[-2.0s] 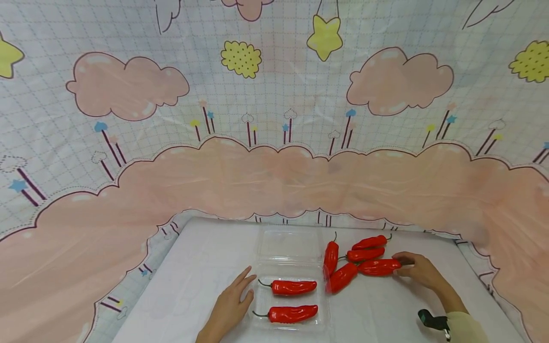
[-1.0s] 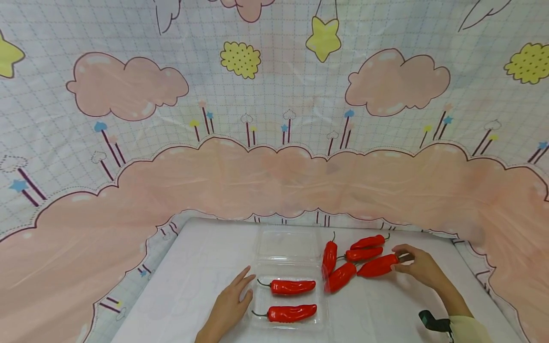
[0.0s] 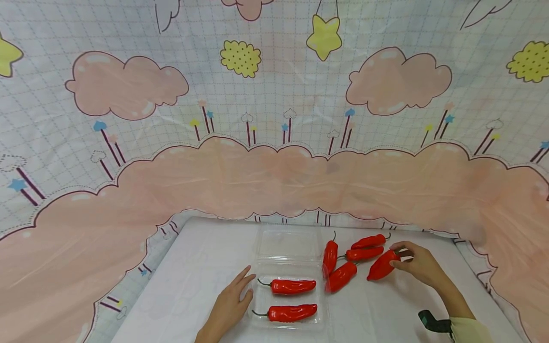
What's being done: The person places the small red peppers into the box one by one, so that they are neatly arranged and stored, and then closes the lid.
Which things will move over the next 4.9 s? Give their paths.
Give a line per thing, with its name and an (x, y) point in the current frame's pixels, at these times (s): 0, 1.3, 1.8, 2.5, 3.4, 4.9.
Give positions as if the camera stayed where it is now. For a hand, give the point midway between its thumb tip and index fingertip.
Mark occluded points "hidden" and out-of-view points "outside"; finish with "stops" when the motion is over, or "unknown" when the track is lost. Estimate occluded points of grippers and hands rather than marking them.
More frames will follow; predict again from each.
red chili pepper: (383, 265) (376, 266) (369, 268) (354, 265) (326, 265) (314, 281)
right hand: (383, 257) (374, 252) (368, 252) (352, 253) (325, 251) (303, 275)

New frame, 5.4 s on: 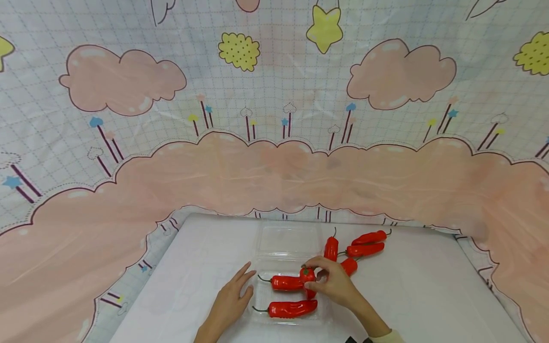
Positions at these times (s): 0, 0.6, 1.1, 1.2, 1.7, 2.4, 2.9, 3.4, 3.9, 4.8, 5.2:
red chili pepper: (309, 280) (303, 283) (298, 286) (297, 287) (294, 289) (292, 293) (293, 296) stops
right hand: (297, 275) (289, 276) (282, 279) (280, 280) (273, 285) (270, 291) (270, 293) (272, 285) (285, 273) (323, 259) (334, 258)

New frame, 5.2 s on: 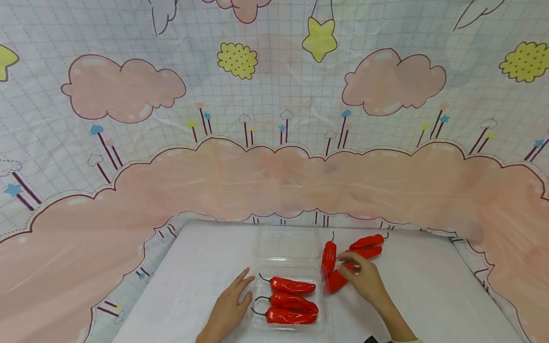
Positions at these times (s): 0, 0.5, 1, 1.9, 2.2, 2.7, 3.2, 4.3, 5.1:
right hand: (333, 261) (341, 262) (346, 265) (341, 267) (341, 267) (341, 268) (343, 266) (344, 260) (343, 255)

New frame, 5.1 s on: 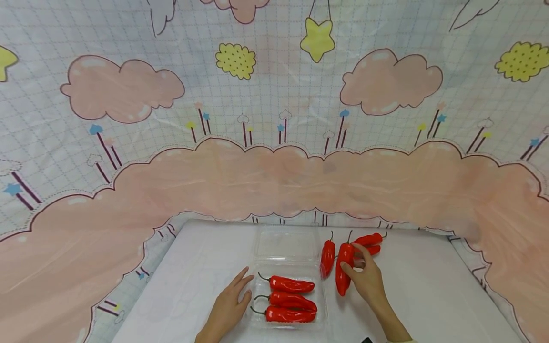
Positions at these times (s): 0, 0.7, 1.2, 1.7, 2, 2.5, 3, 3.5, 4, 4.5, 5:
red chili pepper: (344, 269) (339, 269) (333, 270) (327, 271) (324, 273) (318, 277) (312, 278) (306, 278) (301, 281) (298, 282) (296, 285)
right hand: (341, 254) (335, 253) (328, 253) (320, 256) (316, 259) (309, 265) (301, 269) (294, 271) (288, 277) (285, 280) (283, 283)

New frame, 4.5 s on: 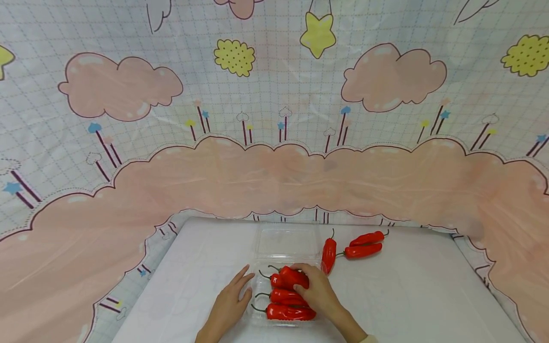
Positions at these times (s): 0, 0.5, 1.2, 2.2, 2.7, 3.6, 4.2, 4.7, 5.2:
right hand: (286, 278) (284, 282) (282, 282) (280, 282) (287, 271) (305, 258) (316, 254) (324, 251) (330, 250)

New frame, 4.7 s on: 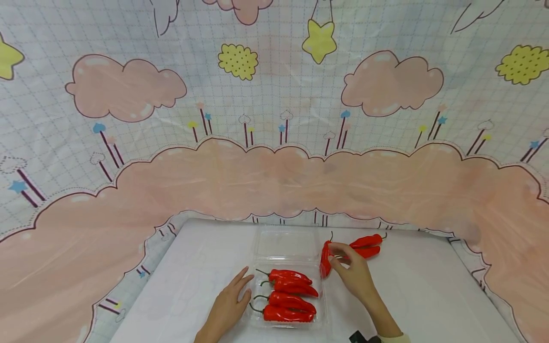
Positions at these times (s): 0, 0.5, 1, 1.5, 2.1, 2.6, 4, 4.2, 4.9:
red chili pepper: (326, 258) (326, 258) (326, 258) (326, 258) (328, 258) (327, 257) (332, 250) stops
right hand: (324, 252) (329, 251) (331, 252) (329, 252) (327, 250) (326, 250) (329, 241) stops

